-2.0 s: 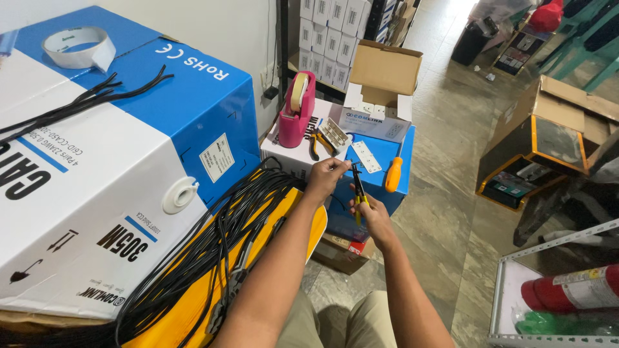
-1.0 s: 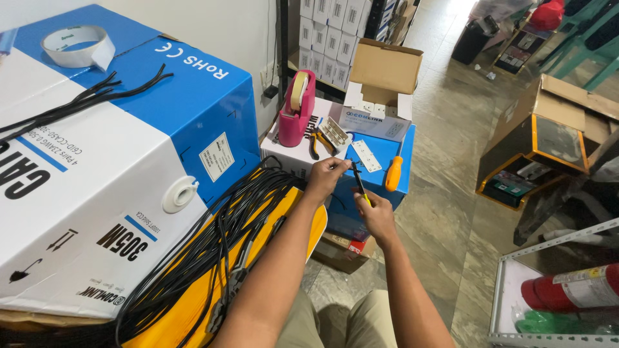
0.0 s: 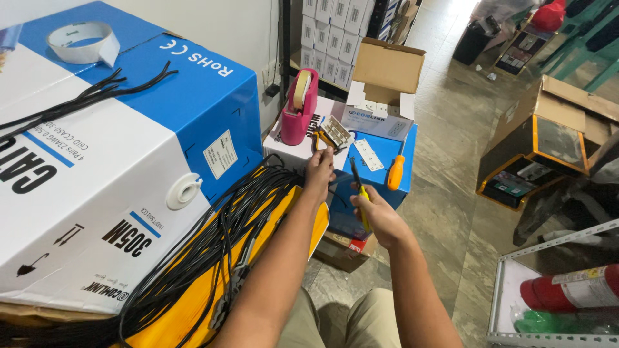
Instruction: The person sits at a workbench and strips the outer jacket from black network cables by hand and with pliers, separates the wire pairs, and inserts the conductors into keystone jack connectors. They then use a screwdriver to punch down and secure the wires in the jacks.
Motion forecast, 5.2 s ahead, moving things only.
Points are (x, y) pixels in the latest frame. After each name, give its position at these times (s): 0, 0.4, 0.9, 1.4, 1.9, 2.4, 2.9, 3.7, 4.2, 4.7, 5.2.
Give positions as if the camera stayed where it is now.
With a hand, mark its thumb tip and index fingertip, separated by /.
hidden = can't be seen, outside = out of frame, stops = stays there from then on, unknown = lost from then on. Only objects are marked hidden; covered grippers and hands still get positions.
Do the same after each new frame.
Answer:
yellow-handled wire stripper: (361, 190) (264, 203) (253, 202) stops
short black network cable: (329, 159) (332, 154) (323, 139) (347, 152) (367, 160) (364, 163) (357, 169) (348, 163) (337, 173) (340, 177) (344, 176)
left hand: (331, 147)/(333, 155) (331, 148)/(337, 150) (313, 139)/(322, 138) (350, 147)/(351, 147) (369, 158)/(371, 156) (364, 159)/(365, 160) (358, 161)/(360, 164) (343, 158)/(350, 162) (334, 150)/(343, 155) (340, 153)/(345, 155) (342, 161)/(347, 167)
right hand: (351, 198)/(350, 186) (252, 226)/(283, 184) (275, 164)/(282, 154) (357, 139)/(353, 137) (380, 145)/(373, 143) (376, 151)/(373, 155) (375, 158)/(370, 162) (347, 169)/(350, 176) (334, 174)/(334, 179) (348, 184)/(340, 183) (346, 173)/(330, 176)

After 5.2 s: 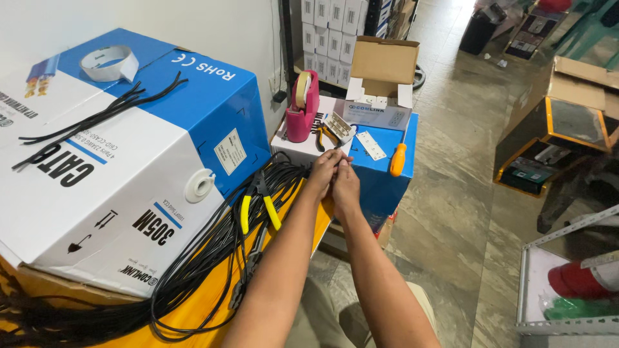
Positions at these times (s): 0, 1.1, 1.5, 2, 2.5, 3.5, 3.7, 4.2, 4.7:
short black network cable: (343, 159) hidden hidden (331, 181) (326, 187) (327, 170) (326, 166) (339, 164) (326, 153)
left hand: (341, 146)/(347, 151) (324, 149)/(331, 150) (326, 149)/(327, 150) (326, 154)/(326, 160) (323, 173)/(325, 179) (321, 150)/(327, 152) (318, 147)/(328, 146) (321, 144)/(329, 142) (318, 143)/(314, 144)
right hand: (344, 156)/(330, 160) (332, 152)/(326, 149) (368, 151)/(339, 147) (426, 290)/(421, 298) (403, 269)/(399, 277) (326, 177)/(334, 170) (325, 171)/(331, 170) (346, 171)/(349, 172) (331, 151)/(334, 148)

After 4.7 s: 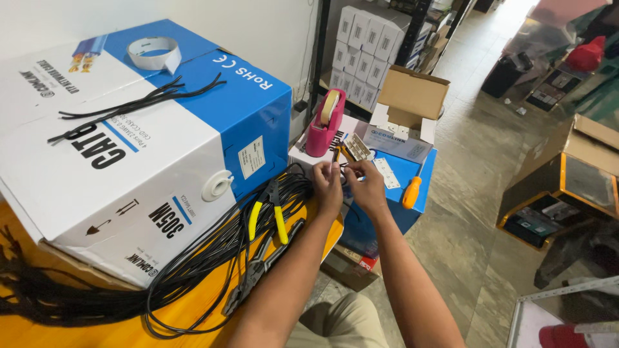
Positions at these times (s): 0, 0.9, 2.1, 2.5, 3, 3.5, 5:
short black network cable: (341, 172) (341, 181) (348, 188) (348, 186) (348, 189) (347, 189) (350, 184)
left hand: (335, 161)/(331, 161) (346, 167)/(345, 166) (354, 175)/(354, 171) (354, 172)/(354, 171) stops
right hand: (347, 171)/(350, 168) (361, 165)/(360, 167) (360, 170)/(359, 170) (361, 170)/(358, 169) (363, 169)/(359, 167) (362, 171)/(361, 170) (358, 172)/(360, 170)

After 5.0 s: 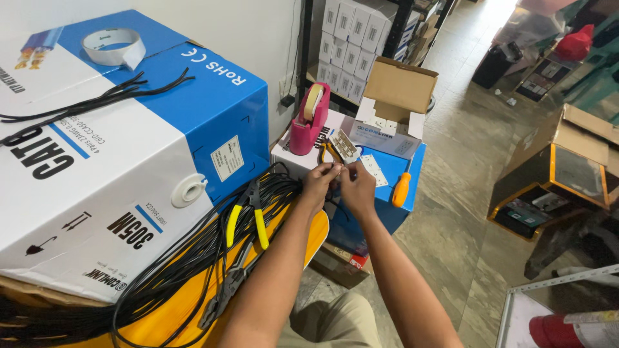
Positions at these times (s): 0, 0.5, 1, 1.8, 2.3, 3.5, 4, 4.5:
short black network cable: (336, 182) (332, 185) (332, 188) (333, 196) (332, 196) (334, 196) (335, 197) (334, 191)
left hand: (339, 166)/(341, 166) (336, 166)/(337, 171) (338, 167)/(340, 170) (342, 177)/(345, 179) (344, 176)/(348, 178) (348, 177)/(348, 178) (348, 178)/(349, 180) (344, 170)/(345, 176)
right hand: (343, 169)/(345, 167) (343, 175)/(344, 171) (342, 174)/(345, 173) (351, 176)/(352, 174) (354, 177)/(355, 171) (354, 175)/(354, 183) (362, 186)/(353, 181) (344, 183)/(353, 181)

